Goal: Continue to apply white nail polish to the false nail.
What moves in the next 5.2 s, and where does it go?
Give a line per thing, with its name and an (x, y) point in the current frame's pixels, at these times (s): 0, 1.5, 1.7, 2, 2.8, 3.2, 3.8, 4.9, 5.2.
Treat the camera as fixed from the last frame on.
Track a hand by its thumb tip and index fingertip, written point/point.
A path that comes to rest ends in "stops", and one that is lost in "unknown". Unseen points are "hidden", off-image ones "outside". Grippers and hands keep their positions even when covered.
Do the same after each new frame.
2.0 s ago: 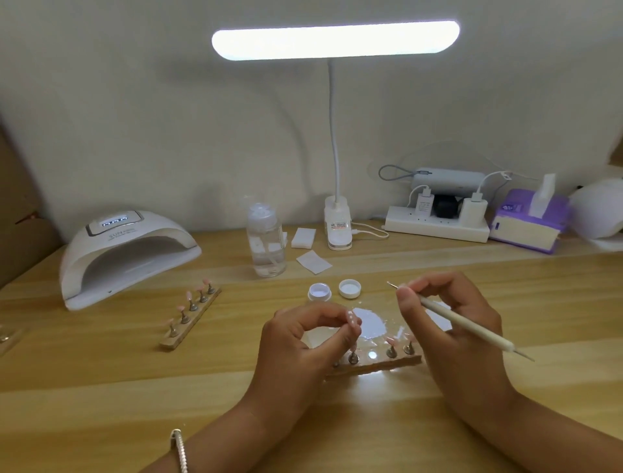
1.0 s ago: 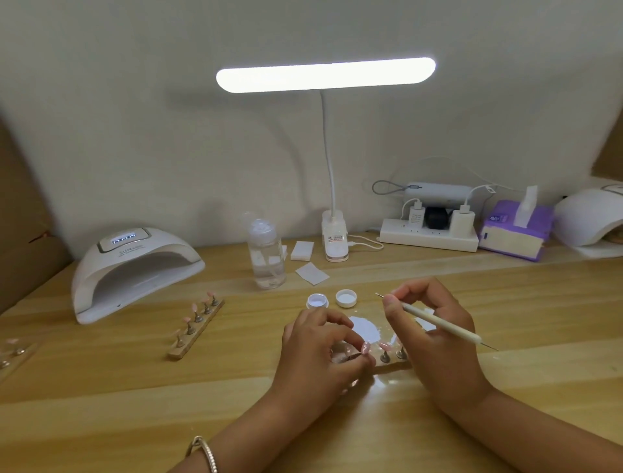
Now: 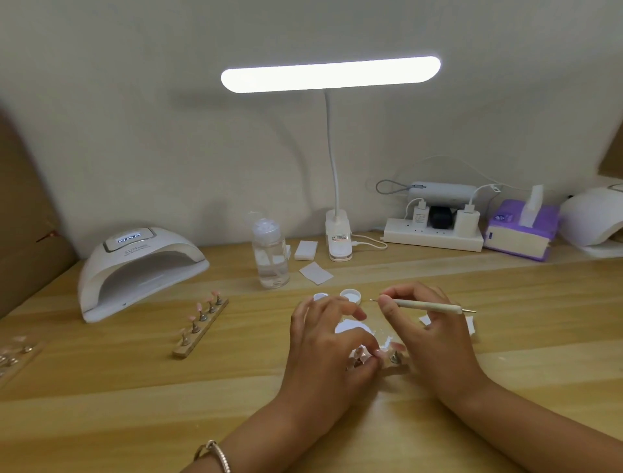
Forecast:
white dotting tool: (423, 305) (393, 319) (391, 320) (393, 320) (393, 320) (404, 310) (431, 347) (453, 299) (453, 301)
pink false nail on metal peg: (379, 355) (326, 307) (328, 308) (329, 311) (328, 311) (337, 312) (350, 323) (366, 339) (365, 340)
left hand: (382, 353)/(378, 353) (330, 311)/(335, 306) (335, 314)/(336, 307) (334, 319)/(337, 314) (335, 312)/(335, 310) (343, 319)/(345, 308) (358, 327)/(358, 311) (361, 334)/(375, 341) (361, 333)/(375, 342)
right hand: (380, 298)/(381, 303) (382, 299)/(369, 323) (380, 301)/(370, 331) (382, 303)/(372, 332) (382, 305)/(371, 333) (383, 294)/(365, 295) (381, 318)/(375, 309) (377, 279)/(386, 320) (374, 281)/(385, 320)

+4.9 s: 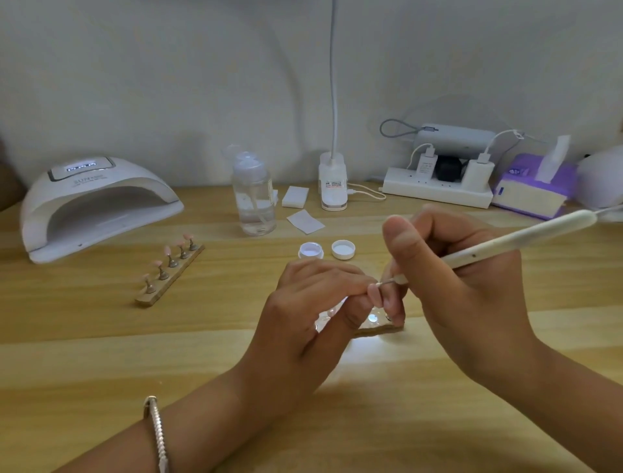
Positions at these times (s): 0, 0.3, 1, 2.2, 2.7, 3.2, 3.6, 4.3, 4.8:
white dotting tool: (494, 247) (492, 249) (490, 250) (485, 249) (536, 206) (424, 258) (395, 270) (400, 268) (465, 243)
pink false nail on metal peg: (374, 294) (374, 294) (374, 294) (373, 293) (363, 282) (321, 250) (309, 245) (312, 246) (346, 269)
left hand: (359, 287)/(374, 297) (359, 287)/(374, 298) (359, 287)/(371, 297) (361, 288)/(375, 298) (357, 278)/(373, 281) (319, 249)/(344, 260) (309, 244)/(332, 259) (312, 246)/(333, 259) (342, 270)/(355, 271)
right hand: (391, 218)/(397, 271) (387, 221)/(393, 271) (387, 220)/(396, 272) (383, 225)/(395, 273) (438, 174)/(451, 224) (398, 230)/(391, 272) (390, 233)/(364, 274) (392, 232)/(366, 272) (399, 212)/(398, 231)

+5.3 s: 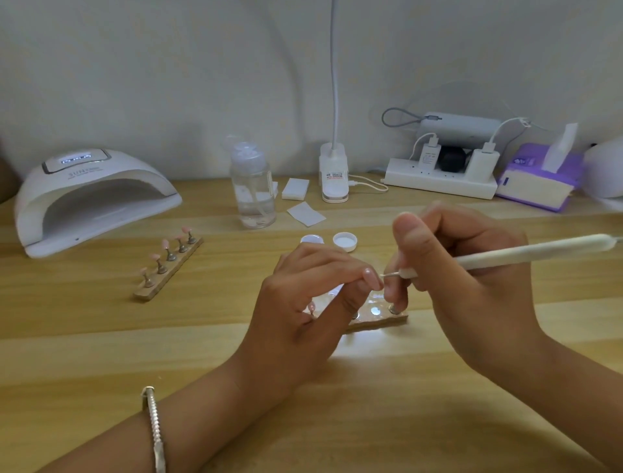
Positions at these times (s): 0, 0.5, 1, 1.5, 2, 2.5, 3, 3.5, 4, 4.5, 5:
white dotting tool: (506, 257) (499, 257) (496, 257) (495, 257) (529, 218) (429, 253) (486, 244) (481, 247) (479, 246) (501, 229) (417, 253)
pink false nail on metal peg: (372, 279) (373, 281) (373, 281) (373, 282) (366, 273) (350, 260) (360, 270) (366, 275) (367, 275) (363, 272) (315, 238)
left hand: (366, 275)/(374, 282) (366, 277)/(377, 284) (364, 276)/(377, 282) (364, 277)/(376, 284) (356, 270)/(372, 275) (345, 258)/(363, 265) (354, 267)/(368, 268) (358, 273)/(368, 281) (358, 272)/(368, 282) (356, 270)/(369, 271) (316, 239)/(339, 249)
right hand: (401, 216)/(400, 266) (388, 221)/(391, 266) (378, 222)/(391, 268) (383, 226)/(390, 268) (426, 179)/(441, 235) (412, 214)/(380, 260) (406, 204)/(393, 246) (384, 219)/(393, 264) (381, 217)/(390, 266) (409, 191)/(413, 244) (398, 218)/(375, 267)

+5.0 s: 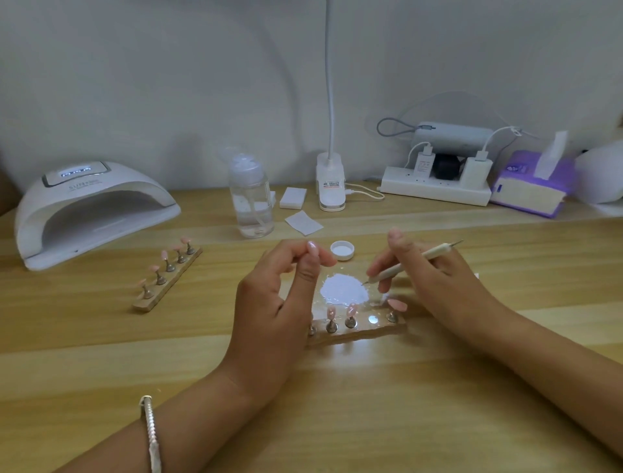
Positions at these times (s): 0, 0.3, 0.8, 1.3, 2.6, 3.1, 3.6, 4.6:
white dotting tool: (413, 262) (402, 269) (403, 269) (402, 271) (401, 274) (434, 249) (491, 270) (481, 266)
pink false nail on metal peg: (312, 249) (308, 247) (311, 249) (315, 251) (319, 253) (336, 263) (364, 284) (365, 286)
left hand: (313, 249)/(335, 259) (308, 247)/(330, 259) (310, 250)/(330, 259) (314, 252)/(336, 261) (320, 254)/(339, 263) (338, 261)/(349, 272) (359, 285)/(365, 288) (359, 288)/(367, 290)
right hand: (393, 227)/(372, 276) (380, 238)/(369, 279) (380, 242)/(370, 280) (378, 245)/(370, 282) (376, 247)/(367, 284) (407, 220)/(379, 235) (384, 235)/(389, 271) (380, 238)/(386, 276)

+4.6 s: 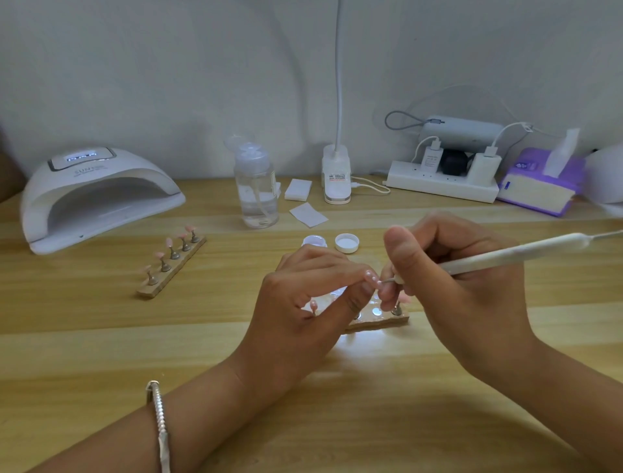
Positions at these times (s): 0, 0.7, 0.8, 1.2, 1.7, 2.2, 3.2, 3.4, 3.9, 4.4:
white dotting tool: (493, 258) (497, 257) (496, 256) (492, 258) (489, 256) (539, 224) (428, 258) (428, 262) (425, 264) (422, 281)
pink false nail on metal peg: (371, 278) (371, 277) (371, 277) (370, 277) (370, 277) (362, 268) (358, 262) (359, 263) (370, 281) (377, 301)
left hand: (365, 280)/(373, 282) (365, 280)/(373, 279) (365, 281)/(373, 279) (362, 279)/(373, 280) (363, 278)/(373, 279) (357, 268)/(373, 266) (355, 268)/(339, 269) (354, 268)/(340, 271) (313, 236)/(336, 249) (333, 273)/(343, 275)
right hand: (390, 228)/(394, 267) (397, 223)/(399, 265) (395, 223)/(396, 267) (392, 225)/(393, 264) (387, 228)/(389, 267) (442, 177)/(446, 231) (351, 273)/(370, 223) (350, 271)/(377, 225) (366, 286)/(380, 246) (373, 307)/(382, 265)

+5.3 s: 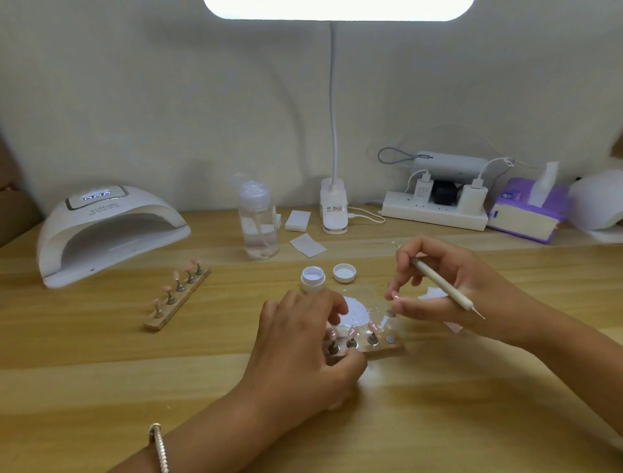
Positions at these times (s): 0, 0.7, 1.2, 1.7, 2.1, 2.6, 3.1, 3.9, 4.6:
white dotting tool: (441, 282) (435, 273) (414, 284) (396, 294) (396, 296) (395, 297) (395, 296) (401, 291) (401, 293)
pink false nail on metal peg: (392, 305) (338, 297) (315, 285) (311, 285) (309, 283) (309, 282) (313, 282) (319, 283) (319, 282)
left hand: (361, 349)/(353, 316) (346, 304)/(352, 306) (321, 289)/(331, 297) (307, 289)/(323, 300) (304, 287)/(320, 299) (305, 286)/(323, 298) (308, 286)/(326, 296) stops
right hand: (390, 308)/(399, 271) (423, 241)/(392, 255) (401, 264)/(383, 287) (392, 266)/(368, 300) (391, 268)/(368, 302) (389, 269)/(367, 303) (390, 269)/(368, 302) (396, 264)/(372, 297) (397, 264)/(373, 297)

